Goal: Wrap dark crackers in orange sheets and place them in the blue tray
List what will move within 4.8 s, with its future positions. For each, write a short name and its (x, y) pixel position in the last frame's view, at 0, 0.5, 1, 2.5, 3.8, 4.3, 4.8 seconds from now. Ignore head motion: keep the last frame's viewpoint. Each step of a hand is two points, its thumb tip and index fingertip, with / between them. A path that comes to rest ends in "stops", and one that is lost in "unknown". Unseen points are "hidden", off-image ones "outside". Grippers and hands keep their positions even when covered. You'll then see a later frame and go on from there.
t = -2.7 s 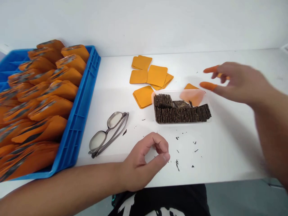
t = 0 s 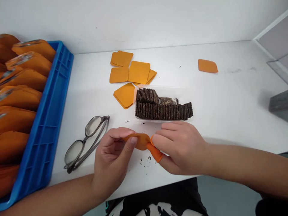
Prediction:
orange wrapper sheet: (139, 142) (137, 136) (141, 140) (149, 155) (144, 152) (146, 158) (147, 161)
left hand: (134, 137)/(132, 135) (134, 135)/(132, 131) (142, 140)/(140, 140) (163, 179)/(150, 142) (151, 170)/(148, 131) (150, 179)/(152, 138) (152, 187)/(156, 143)
right hand: (155, 146)/(164, 153) (141, 154)/(153, 152) (154, 140)/(156, 147) (149, 187)/(172, 155) (146, 181)/(142, 145) (152, 170)/(145, 144) (153, 163)/(149, 154)

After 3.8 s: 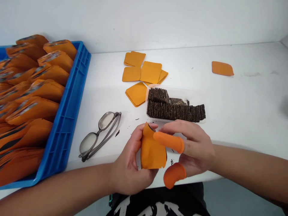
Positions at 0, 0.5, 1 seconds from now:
orange wrapper sheet: (153, 150) (152, 156) (153, 159)
left hand: (161, 167)/(159, 129) (159, 176)/(164, 136) (162, 183)/(169, 141)
right hand: (158, 176)/(156, 140) (164, 166)/(157, 141) (165, 159)/(161, 150)

